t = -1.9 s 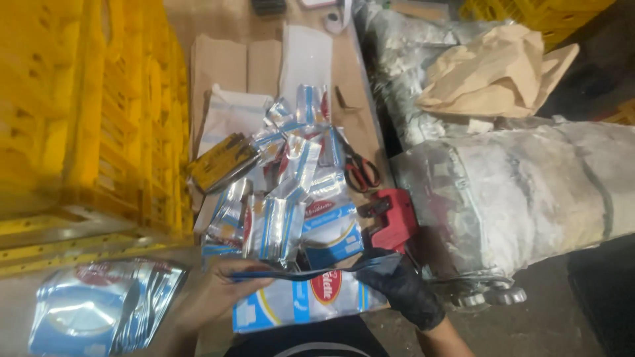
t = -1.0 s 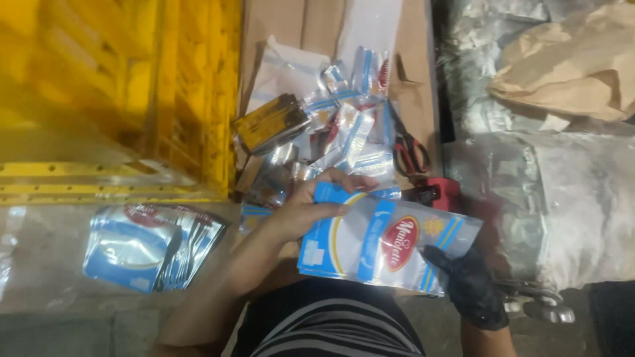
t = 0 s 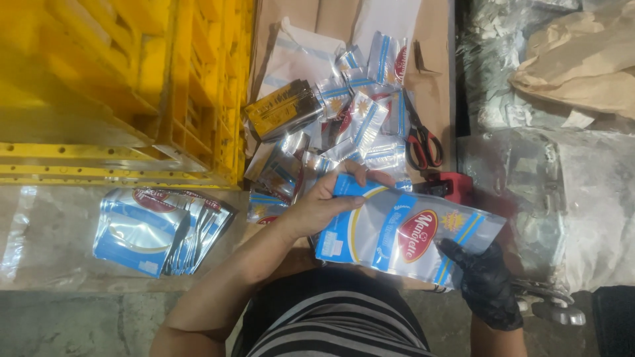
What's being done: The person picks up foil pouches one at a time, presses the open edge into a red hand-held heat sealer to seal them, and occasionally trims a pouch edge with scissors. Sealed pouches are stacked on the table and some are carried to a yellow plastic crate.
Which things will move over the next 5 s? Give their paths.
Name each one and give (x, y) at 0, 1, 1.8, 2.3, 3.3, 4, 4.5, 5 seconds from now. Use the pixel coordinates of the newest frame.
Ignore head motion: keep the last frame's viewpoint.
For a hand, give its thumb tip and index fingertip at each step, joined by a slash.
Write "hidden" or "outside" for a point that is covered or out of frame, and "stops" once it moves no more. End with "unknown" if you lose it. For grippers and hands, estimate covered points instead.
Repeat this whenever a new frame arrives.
red and black scissors: (421, 139) (421, 139) (423, 129) (451, 134) (390, 200) stops
blue and silver foil pouches: (405, 231) (371, 213) (308, 125) (301, 114) (342, 147) (347, 154) (351, 161) (353, 166)
left hand: (363, 201)/(365, 177) (335, 201)/(339, 197) (277, 143)/(276, 138) (273, 139)/(267, 127) (303, 161)/(304, 156) (309, 166)/(309, 158) (315, 170)/(315, 159) (314, 176)/(313, 166)
right hand: (445, 246)/(448, 227) (417, 220)/(417, 204) (422, 149)/(434, 143) (450, 158)/(446, 164) (402, 217)/(380, 218) (403, 219)/(379, 213) (403, 216)/(378, 210) (402, 211)/(376, 213)

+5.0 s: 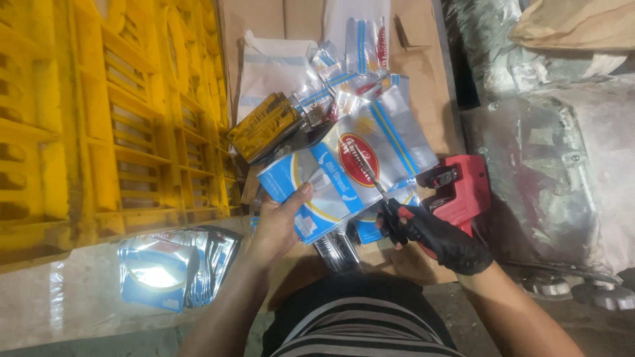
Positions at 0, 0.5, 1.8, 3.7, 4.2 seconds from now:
red and black scissors: (386, 201) (386, 201) (383, 200) (406, 100) (423, 106)
blue and silver foil pouches: (343, 169) (343, 171) (343, 190) (129, 272) (142, 285)
blue and silver foil pouches: (373, 224) (373, 224) (373, 224) (373, 224) (323, 236)
left hand: (304, 188)/(303, 177) (306, 191)/(307, 182) (315, 204)/(316, 197) (149, 264)/(88, 293) (190, 235)/(146, 243)
right hand: (403, 209)/(379, 212) (402, 211)/(378, 219) (400, 216)/(380, 201) (398, 121)/(411, 123) (403, 186)/(406, 173)

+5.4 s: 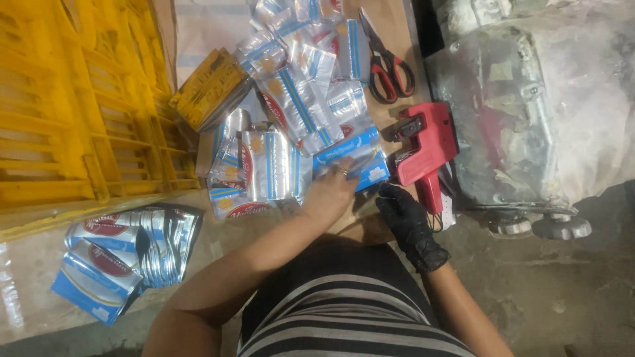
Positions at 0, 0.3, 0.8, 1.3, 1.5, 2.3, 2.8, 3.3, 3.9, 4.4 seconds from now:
blue and silver foil pouches: (347, 151) (349, 151) (351, 152) (353, 151) (352, 152) (368, 142) (343, 193) (332, 206) (343, 194) (364, 211)
left hand: (346, 190)/(359, 173) (355, 195)/(352, 178) (350, 187)/(362, 169) (350, 186)/(358, 170) (355, 180)/(357, 166) (313, 192)/(284, 161) (301, 209)/(310, 198) (299, 220)/(298, 210) (287, 201)/(290, 203) (300, 229)/(310, 192)
right hand: (380, 202)/(384, 189) (382, 207)/(381, 192) (380, 207)/(377, 193) (383, 206)/(379, 193) (383, 207)/(380, 194) (388, 171)/(376, 160) (406, 197)/(407, 176) (376, 236)/(370, 197) (373, 193)/(376, 183) (396, 216)/(406, 168)

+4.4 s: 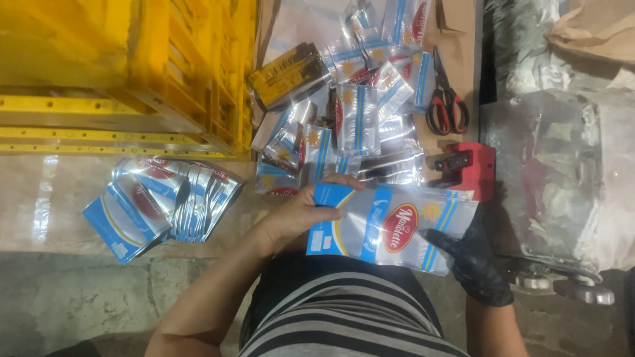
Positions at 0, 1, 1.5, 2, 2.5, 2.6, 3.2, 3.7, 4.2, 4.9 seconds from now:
red and black scissors: (444, 101) (444, 101) (444, 101) (444, 101) (444, 101) (444, 101) (439, 103) (464, 125) (393, 170) (391, 171)
blue and silver foil pouches: (389, 225) (384, 224) (390, 227) (392, 217) (377, 199) (365, 180) (321, 109) (309, 82) (347, 111) (348, 113)
left hand: (342, 217)/(360, 187) (351, 208)/(371, 182) (353, 206)/(373, 180) (353, 204)/(358, 195) (341, 191)/(347, 187) (330, 180)/(334, 178) (289, 132)/(289, 124) (282, 113)/(278, 100) (312, 134)/(310, 123) (311, 135)/(310, 127)
right hand: (427, 235)/(446, 193) (431, 221)/(463, 177) (438, 224)/(444, 201) (428, 230)/(430, 211) (422, 195)/(421, 186) (429, 167)/(430, 162) (440, 117)/(451, 113) (464, 145)/(456, 140) (409, 185)/(387, 184) (407, 190)/(391, 200)

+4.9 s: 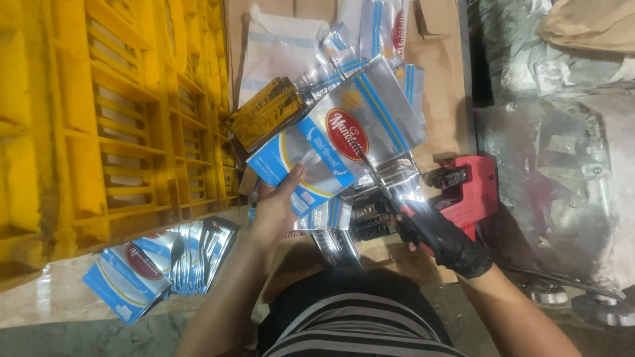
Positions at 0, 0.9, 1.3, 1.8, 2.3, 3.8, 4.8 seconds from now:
red and black scissors: (387, 196) (393, 194) (393, 195) (390, 190) (385, 188) (369, 184) (390, 141)
blue and silver foil pouches: (334, 141) (349, 152) (356, 164) (349, 170) (346, 175) (326, 201) (299, 234)
left hand: (299, 170)/(297, 160) (310, 178)/(308, 169) (315, 185)/(318, 178) (316, 188)/(320, 181) (317, 191)/(318, 184) (315, 208)/(323, 203) (286, 238)/(292, 228)
right hand: (407, 214)/(392, 223) (409, 209)/(386, 206) (410, 203)/(383, 205) (409, 203)/(383, 204) (399, 199)/(383, 205) (392, 207)/(380, 188) (402, 154)/(394, 161)

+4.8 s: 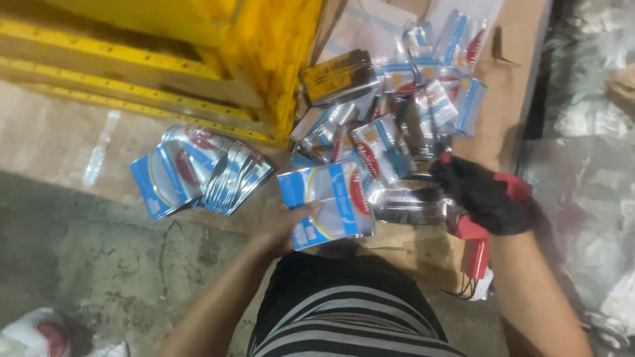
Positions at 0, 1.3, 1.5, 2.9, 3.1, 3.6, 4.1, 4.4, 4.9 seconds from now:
red and black scissors: (439, 149) (497, 144) (497, 144) (497, 144) (497, 144) (497, 144) (497, 144) (497, 144) hidden
blue and silver foil pouches: (325, 204) (166, 168) (161, 169) hidden hidden hidden hidden hidden hidden
stack of trimmed foil pouches: (220, 171) (220, 171) (220, 171) (224, 184) (235, 191) (287, 219) (478, 261) outside outside
left hand: (314, 203)/(320, 198) (188, 172)/(155, 171) (198, 183)/(146, 175) (196, 155)/(199, 159) (211, 165)/(203, 166) (272, 227)/(272, 203) (403, 267)/(421, 210) (510, 353)/(507, 316) outside
right hand: (445, 164)/(433, 170) (460, 175)/(464, 169) (453, 183)/(461, 173) (233, 186)/(236, 173) (251, 183)/(250, 178) (325, 221)/(314, 214) (465, 280)/(471, 249) outside outside

